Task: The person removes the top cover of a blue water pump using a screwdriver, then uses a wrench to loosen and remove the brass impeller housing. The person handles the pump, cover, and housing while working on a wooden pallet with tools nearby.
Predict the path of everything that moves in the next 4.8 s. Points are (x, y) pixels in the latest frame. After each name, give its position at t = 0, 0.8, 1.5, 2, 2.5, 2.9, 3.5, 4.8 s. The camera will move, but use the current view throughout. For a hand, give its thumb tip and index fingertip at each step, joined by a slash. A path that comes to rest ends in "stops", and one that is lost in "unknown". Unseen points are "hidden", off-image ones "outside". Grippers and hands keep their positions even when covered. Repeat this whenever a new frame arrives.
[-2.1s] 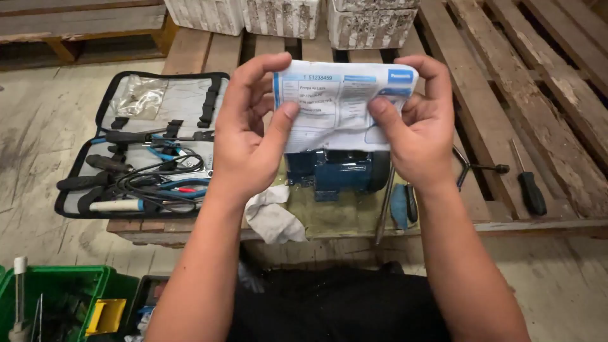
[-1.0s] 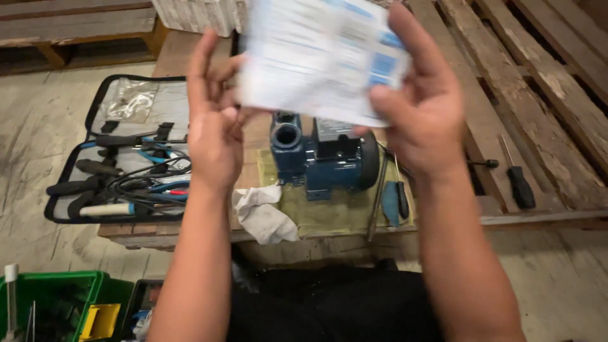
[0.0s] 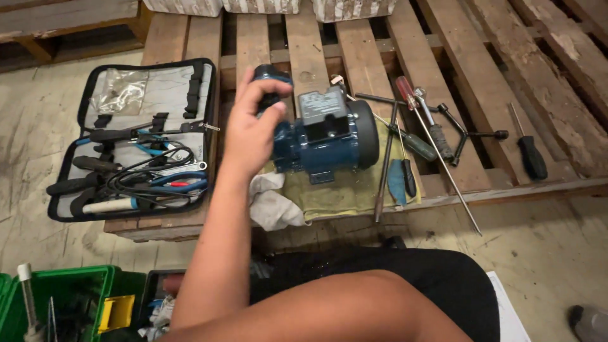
blue water pump: (316, 136) (318, 132) (307, 121) (307, 136) (311, 128) (324, 128) (325, 127) (316, 132)
black perforated fan cover: (365, 134) (365, 134) (359, 119) (356, 110) (377, 104) (373, 113) (352, 113) (332, 111)
left hand: (280, 108)/(287, 90) (317, 149)/(259, 92) (316, 148)/(269, 112) (329, 160)/(268, 139) (290, 146)/(276, 124) (289, 124)/(286, 123) (283, 120)/(270, 106) (319, 150)/(291, 103)
right hand: (296, 213)/(295, 192) (283, 227)/(274, 209) (351, 110)/(345, 94) (354, 86)/(323, 89) (384, 81)/(350, 66) (379, 88)/(363, 69) (354, 93)/(351, 81) (378, 105)/(360, 85)

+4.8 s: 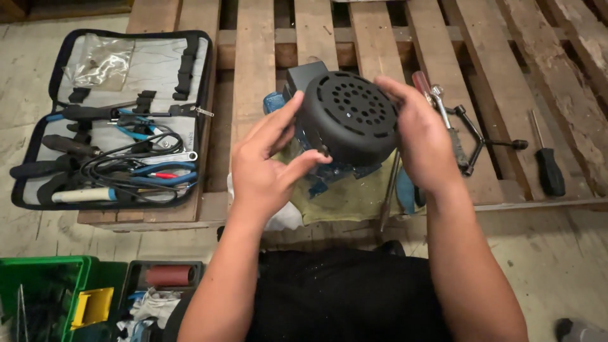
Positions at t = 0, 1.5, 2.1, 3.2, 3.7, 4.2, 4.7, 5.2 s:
blue water pump: (325, 133) (332, 127) (340, 129) (347, 135) stops
black perforated fan cover: (350, 114) (355, 119) (339, 108) (353, 112) stops
slim black-handled screwdriver: (419, 196) hidden hidden (442, 143) (441, 148) (441, 148) hidden hidden
left hand: (326, 154)/(297, 96) (344, 184)/(305, 98) (357, 149)/(329, 67) (376, 151)/(364, 68) (375, 151)/(366, 69) (377, 152)/(365, 69) stops
right hand: (400, 108)/(378, 80) (361, 182)/(384, 106) (357, 161)/(385, 105) (459, 148)/(450, 136) (484, 138)/(473, 133) (498, 133)/(485, 132) (423, 133)/(414, 176) (424, 119)/(412, 148)

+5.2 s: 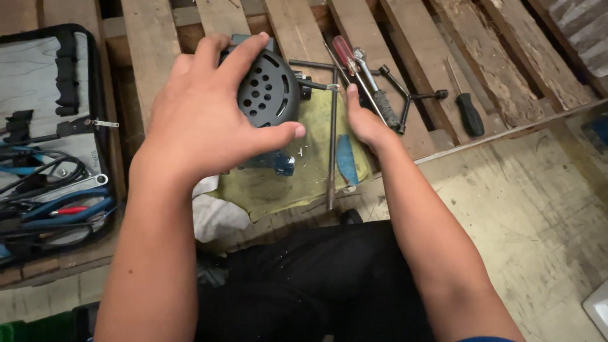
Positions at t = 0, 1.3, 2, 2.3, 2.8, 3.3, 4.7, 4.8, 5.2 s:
blue water pump: (269, 114) (267, 116) (269, 118) (269, 118) (270, 116) (251, 121) stops
black perforated fan cover: (263, 90) (262, 91) (264, 92) (264, 92) (264, 88) (242, 100) stops
slim black-handled screwdriver: hidden hidden (357, 99) (356, 102) (373, 123) (363, 197) (335, 190) (335, 192) (340, 192)
green-handled screwdriver: hidden hidden hidden hidden hidden hidden (423, 70) (421, 72) (405, 79)
left hand: (301, 132)/(262, 36) (299, 131)/(262, 39) (300, 131)/(264, 38) (300, 130)/(264, 39) (302, 126)/(263, 35) (349, 212)/(337, 214) (333, 214)/(313, 210) (332, 214)/(313, 211) (333, 219)/(318, 210)
right hand: (349, 82)/(347, 114) (349, 82)/(338, 120) (350, 82)/(354, 120) (345, 88)/(363, 121) (408, 130)/(404, 132) (402, 156)/(394, 160) (558, 71)/(534, 76) (519, 95)/(503, 96) (428, 141)/(428, 130)

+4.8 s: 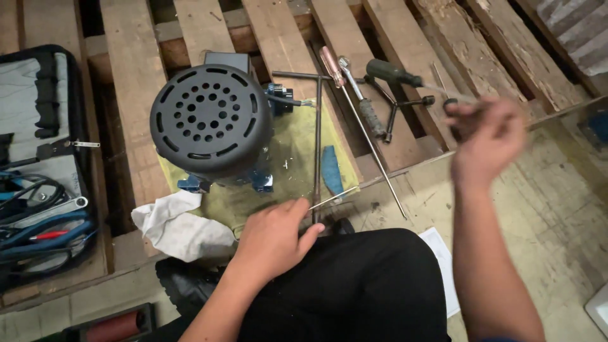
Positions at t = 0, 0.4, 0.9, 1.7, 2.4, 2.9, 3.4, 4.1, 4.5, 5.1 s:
blue water pump: (222, 137) (222, 137) (222, 137) (222, 137) (222, 137) (222, 137) (222, 137) (225, 141) (228, 142) (213, 148)
black-handled screwdriver: (448, 100) (448, 100) (448, 100) (448, 100) (448, 100) (448, 100) (454, 108) (384, 191) (371, 193) (388, 173)
slim black-handled screwdriver: (313, 207) (317, 208) (314, 210) (311, 209) (337, 229) (406, 123) (377, 105) stops
green-handled screwdriver: (404, 77) (391, 84) (398, 85) (370, 82) (363, 80) stops
left hand: (318, 226)/(299, 223) (318, 232)/(304, 222) (316, 231)/(302, 223) (317, 231)/(305, 220) (330, 230)/(328, 192) (252, 211)/(249, 187) (218, 179)/(149, 119) (251, 165)/(208, 67) (253, 169)/(210, 72) (143, 127)/(108, 45)
right hand: (503, 99)/(488, 99) (417, 146)/(416, 135) (429, 141)/(423, 127) (410, 146)/(403, 134) (395, 212)/(384, 211) (416, 128)/(407, 123) (453, 122)/(466, 102) (407, 202)/(430, 190) (392, 203)/(412, 191) (411, 180)/(427, 170)

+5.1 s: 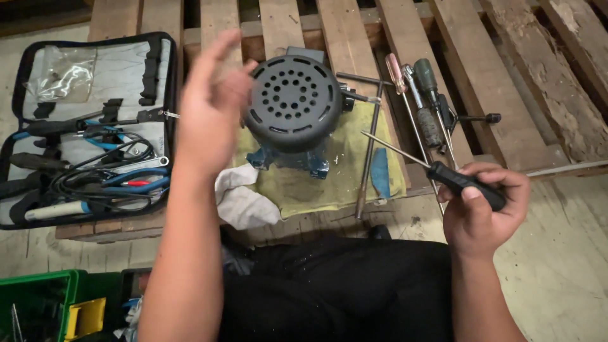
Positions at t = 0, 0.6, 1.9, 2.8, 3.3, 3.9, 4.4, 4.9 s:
blue water pump: (293, 123) (293, 123) (304, 108) (354, 152) (342, 138) (339, 135) (337, 135) (334, 126)
black perforated fan cover: (292, 99) (292, 99) (284, 133) (320, 198) (301, 186) (299, 183) (298, 184) (295, 169)
black-handled screwdriver: (447, 177) (442, 178) (527, 67) (447, 63) (431, 64) (422, 61) (426, 65) (408, 45)
left hand: (249, 94)/(229, 29) (328, 148)/(273, 62) (314, 170)/(288, 88) (331, 240)/(340, 143) (316, 229)/(317, 137) (314, 229)/(314, 137) (314, 228)/(314, 138) (307, 217)/(308, 120)
right hand: (468, 189)/(487, 182) (466, 188)/(483, 181) (602, 107)/(596, 60) (490, 8)/outside (473, 17)/outside (466, 9)/outside (454, 4)/outside outside

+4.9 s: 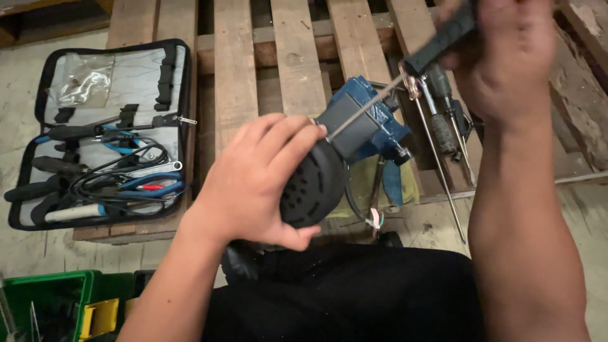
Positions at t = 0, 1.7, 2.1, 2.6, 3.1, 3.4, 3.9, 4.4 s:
blue water pump: (347, 141) (308, 107) stops
black perforated fan cover: (306, 182) (187, 65) (216, 160) (322, 156) (308, 181) (307, 174) (326, 180) (302, 193)
black-handled screwdriver: (423, 57) hidden (357, 184) (417, 167) (396, 172) (389, 159) (417, 174) (385, 196)
left hand: (318, 230)/(320, 133) (74, 82)/outside (138, 175)/(197, 94) (228, 169)/(233, 123) (301, 192)/(268, 139) (290, 169)/(266, 132) (271, 192)/(277, 139) (313, 229)/(282, 155)

